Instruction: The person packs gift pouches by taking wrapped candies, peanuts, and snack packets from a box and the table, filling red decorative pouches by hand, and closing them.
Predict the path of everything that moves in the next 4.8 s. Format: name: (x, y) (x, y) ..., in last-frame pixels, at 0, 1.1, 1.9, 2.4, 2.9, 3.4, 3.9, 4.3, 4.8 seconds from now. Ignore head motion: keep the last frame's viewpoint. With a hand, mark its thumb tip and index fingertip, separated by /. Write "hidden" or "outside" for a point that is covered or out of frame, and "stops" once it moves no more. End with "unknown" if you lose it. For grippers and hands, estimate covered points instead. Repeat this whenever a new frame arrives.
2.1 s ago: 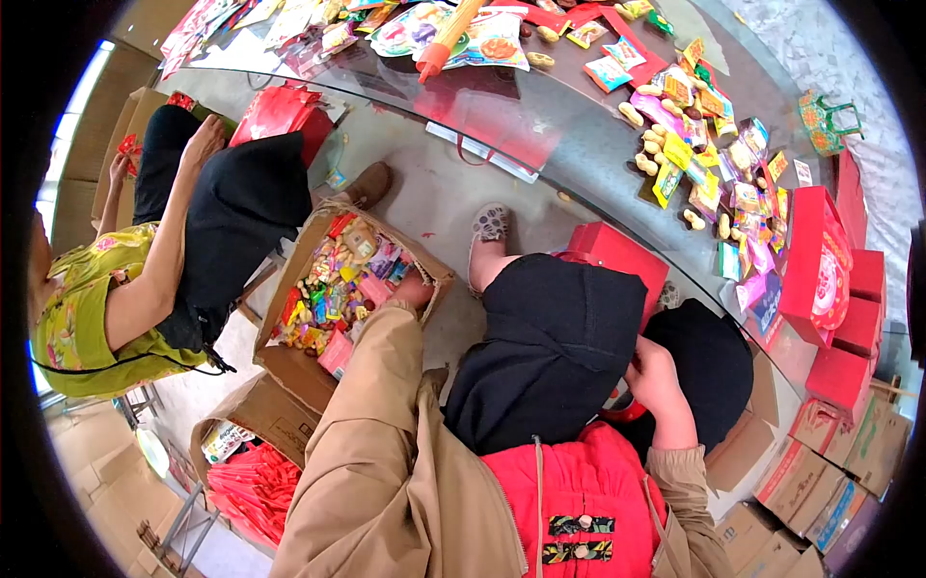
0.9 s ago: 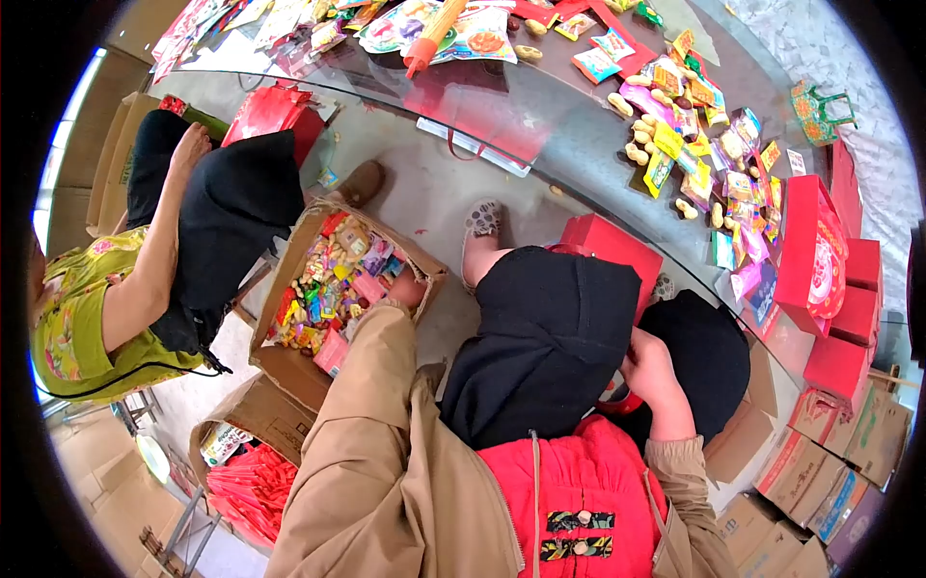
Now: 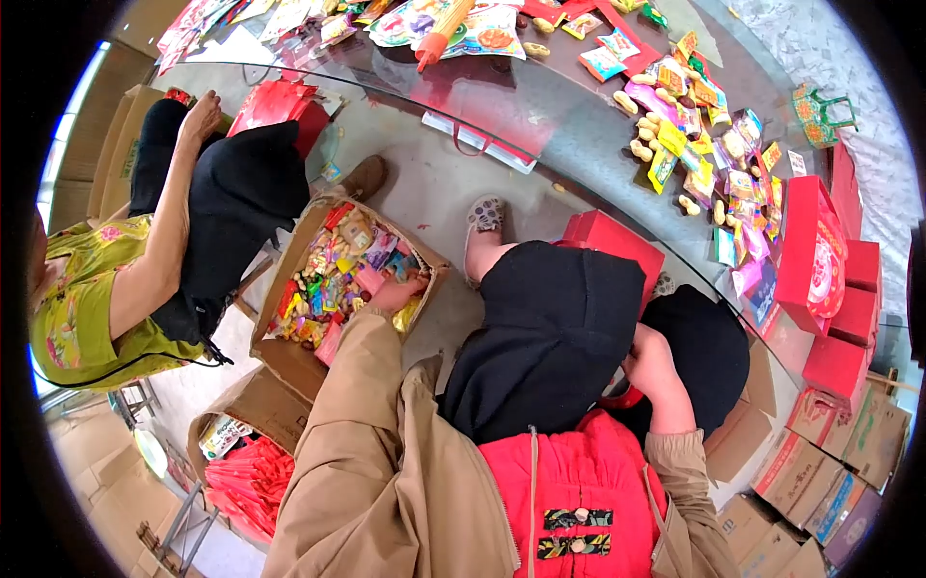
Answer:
red decorative pouch with clear window: (618, 387) (640, 380) (657, 382) (633, 386) (619, 387) stops
handful of yellow candies and peanuts: (405, 308) (565, 115) hidden hidden hidden hidden hidden hidden hidden
left hand: (422, 279)/(415, 273) (560, 65)/(582, 61) (743, 113)/(700, 68) (360, 245)/(362, 241) (394, 311)/(381, 293) (406, 310)/(385, 288) (420, 283)/(389, 247) (424, 277)/(402, 245) (423, 274)/(411, 260)
right hand: (621, 348)/(618, 334) (648, 357)/(654, 351) (658, 365)/(663, 360) (643, 356)/(648, 351) (627, 345)/(633, 335) stops

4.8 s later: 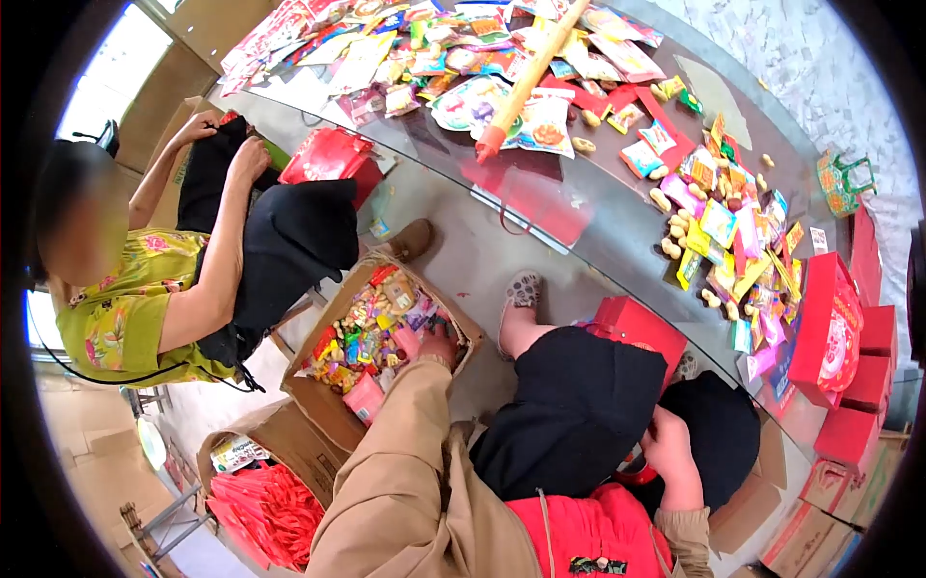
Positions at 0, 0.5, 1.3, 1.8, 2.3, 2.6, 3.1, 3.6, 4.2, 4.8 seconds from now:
red decorative pouch with clear window: (632, 465) (632, 465) (632, 465) (632, 466) (632, 465) (633, 465) (632, 467) (639, 459) (659, 445) (658, 438)
handful of candies with blue and pink wrappers: hidden hidden hidden hidden hidden (440, 331) (403, 340) (438, 330) (762, 224) (764, 255)
left hand: (458, 341)/(449, 325) (460, 341)/(449, 330) (447, 339)/(446, 328) (452, 347)/(457, 330) (451, 339)/(451, 333) (439, 350)/(440, 331) (412, 353)/(395, 332) (440, 329)/(426, 292) (775, 255)/(771, 200) (746, 314)/(773, 267)
right hand: (643, 428)/(643, 413) (642, 429)/(639, 412) (641, 431)/(637, 413) (639, 431)/(636, 414) (640, 432)/(636, 414) (642, 432)/(636, 410) (644, 428)/(646, 417) (647, 433)/(654, 424) (657, 439)/(661, 434) (658, 444)/(662, 436)

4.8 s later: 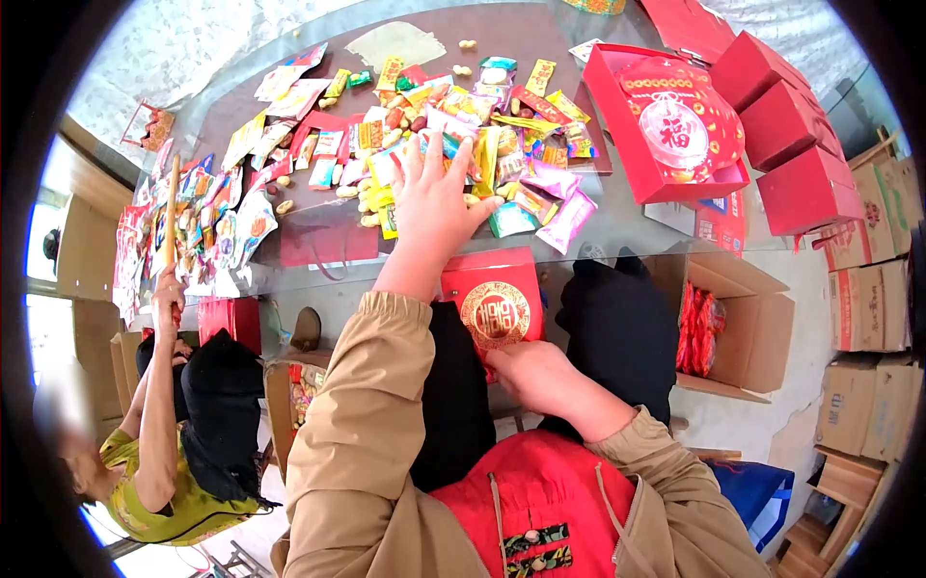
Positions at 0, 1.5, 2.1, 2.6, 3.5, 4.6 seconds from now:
red decorative pouch with clear window: (499, 370) (506, 404) (507, 401) (509, 400) (506, 400) (510, 387)
handful of peanuts and sweets: hidden hidden hidden hidden (369, 387) (309, 262)
left hand: (492, 200)/(471, 140) (374, 420)/(360, 399) (362, 394)/(373, 396) (382, 370)/(370, 369) (369, 369)/(369, 365) (301, 250)/(300, 237)
right hand: (505, 375)/(502, 366) (490, 365)/(485, 355) (496, 362)/(483, 353) (497, 366)/(486, 352) (493, 367)/(476, 354) (496, 366)/(497, 354)

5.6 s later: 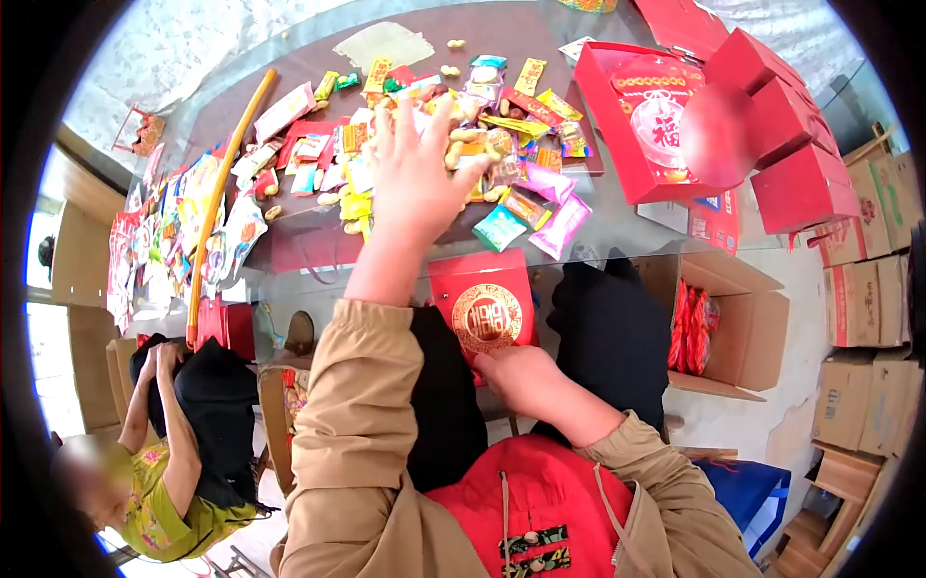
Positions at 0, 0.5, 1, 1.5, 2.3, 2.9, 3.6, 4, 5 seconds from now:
red decorative pouch with clear window: (489, 373) (495, 400) (492, 406) (494, 405) (489, 406) (488, 408) (493, 410) stops
left hand: (477, 160)/(445, 100) (299, 376)/(263, 364) (342, 421)/(315, 415) (308, 398)/(281, 390) (318, 402)/(298, 381) (316, 400)/(303, 384) (356, 418)/(347, 406) (347, 404)/(333, 381) (359, 408)/(354, 385)
right hand: (492, 375)/(491, 371) (483, 375)/(480, 359) (477, 369)/(475, 358) (481, 369)/(470, 357) (475, 372)/(463, 360) (472, 373)/(462, 362) (475, 376)/(460, 365) (479, 377)/(467, 367) (483, 379)/(468, 366)

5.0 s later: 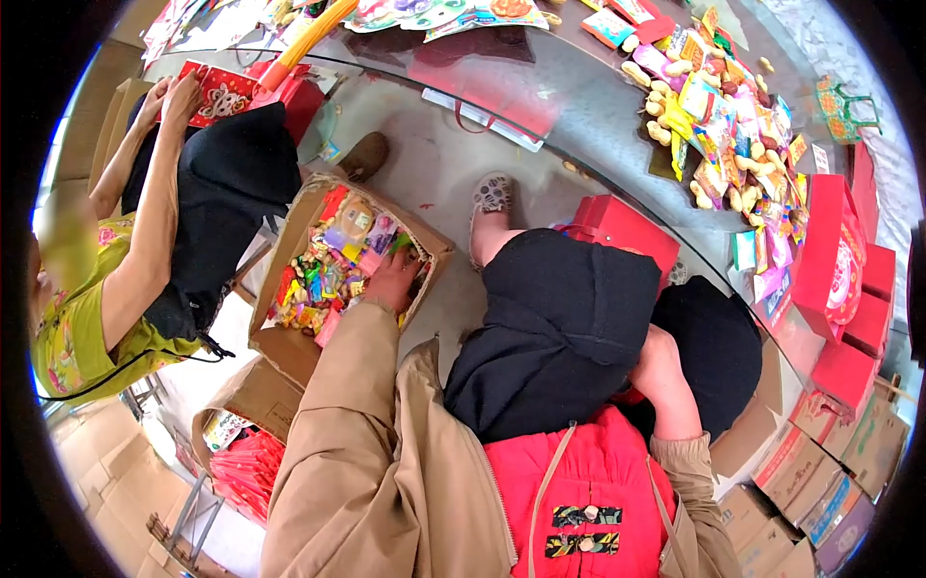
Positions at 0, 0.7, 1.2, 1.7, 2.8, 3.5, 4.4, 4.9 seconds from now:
red decorative pouch with clear window: (628, 393) (625, 392) (625, 391) (625, 394) (654, 393) (670, 375) (743, 301) (754, 309)
handful of mixed small candies and peanuts: hidden hidden hidden (382, 302) (474, 213) (794, 184) hidden hidden
teal and white snack packet: (744, 251) (744, 251) (744, 251) (744, 251) (744, 251) (744, 251) (776, 245) (814, 239)
pink snack packet: (767, 283) (767, 283) (767, 283) (767, 283) (767, 283) (767, 283) (801, 274) (821, 270)
lilac-pink snack packet: hidden hidden hidden hidden (779, 243) (779, 243) (799, 244) (813, 236)
left hand: (407, 283)/(419, 255) (394, 310)/(401, 291) (402, 307)/(406, 299) (388, 307)/(385, 297) (481, 205)/(477, 172) (761, 227)/(799, 177) (721, 215)/(765, 162) (721, 200)/(767, 145)
right hand: (624, 353)/(621, 334) (625, 352)/(620, 333) (626, 352)/(621, 333) (630, 354)/(627, 336) (662, 368)/(666, 364) (676, 378)/(676, 374) (758, 285)/(760, 257) (766, 300)/(763, 277)

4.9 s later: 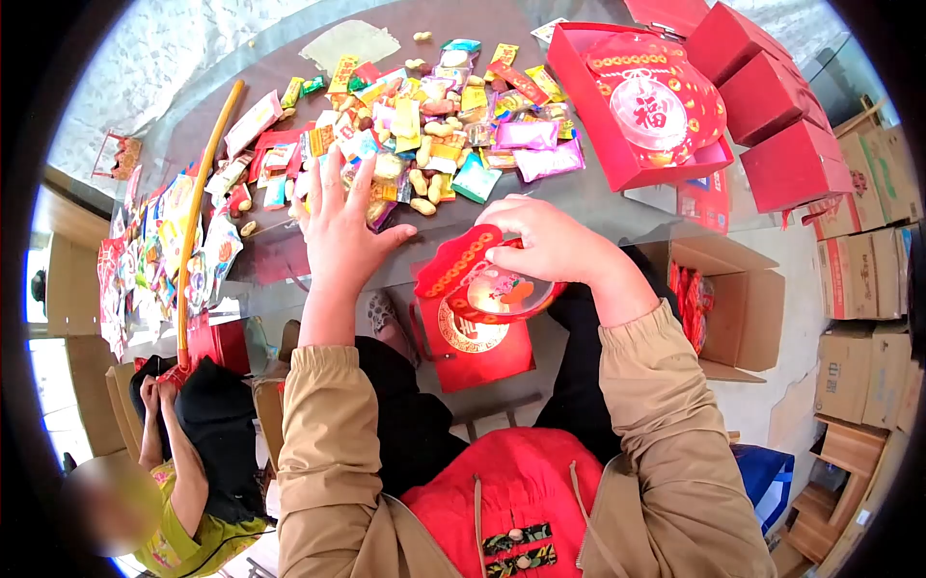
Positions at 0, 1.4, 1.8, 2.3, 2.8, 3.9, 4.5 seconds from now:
red decorative pouch with clear window: (492, 277) (454, 278) (446, 278) (430, 253) (404, 221) (383, 191) (414, 215)
left hand: (402, 226)/(373, 156) (424, 217)/(409, 238) (422, 217)/(404, 242) (411, 229)/(389, 220) (335, 217)/(328, 214) (305, 215)/(307, 206) (340, 227)/(340, 229)
right hand: (493, 261)/(482, 240) (450, 206)/(436, 180) (450, 215)/(445, 201) (463, 203)/(473, 198) (481, 193)/(473, 184) (489, 182)/(470, 148) (509, 195)/(491, 160)

